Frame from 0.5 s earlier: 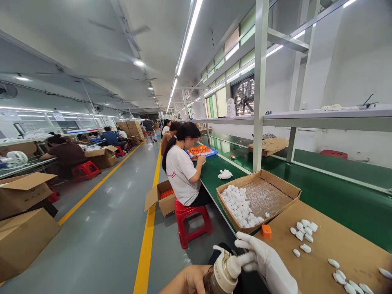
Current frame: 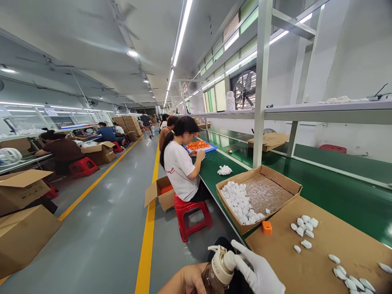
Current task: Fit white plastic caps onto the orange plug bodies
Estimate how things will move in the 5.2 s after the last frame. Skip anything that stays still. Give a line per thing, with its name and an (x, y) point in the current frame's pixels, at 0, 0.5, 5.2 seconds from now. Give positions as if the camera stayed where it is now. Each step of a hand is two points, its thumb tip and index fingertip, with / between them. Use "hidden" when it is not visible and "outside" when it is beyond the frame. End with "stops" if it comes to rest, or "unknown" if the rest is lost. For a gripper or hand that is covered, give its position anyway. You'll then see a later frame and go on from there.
brown water bottle with cream lid: (217, 274) (222, 293) hidden
left hand: outside/(223, 290) outside unknown
right hand: (234, 256)/(227, 242) (233, 274)/(232, 259) unknown

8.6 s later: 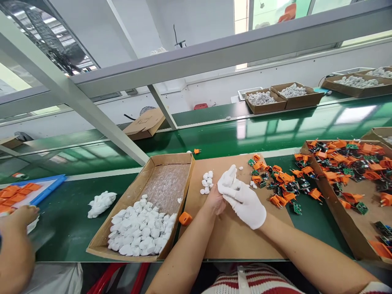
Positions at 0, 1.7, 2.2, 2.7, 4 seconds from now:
right hand: (227, 195)/(217, 191) (215, 212)/(217, 212) (223, 196)/(225, 198) (215, 212)/(217, 212) (222, 215)/(221, 218)

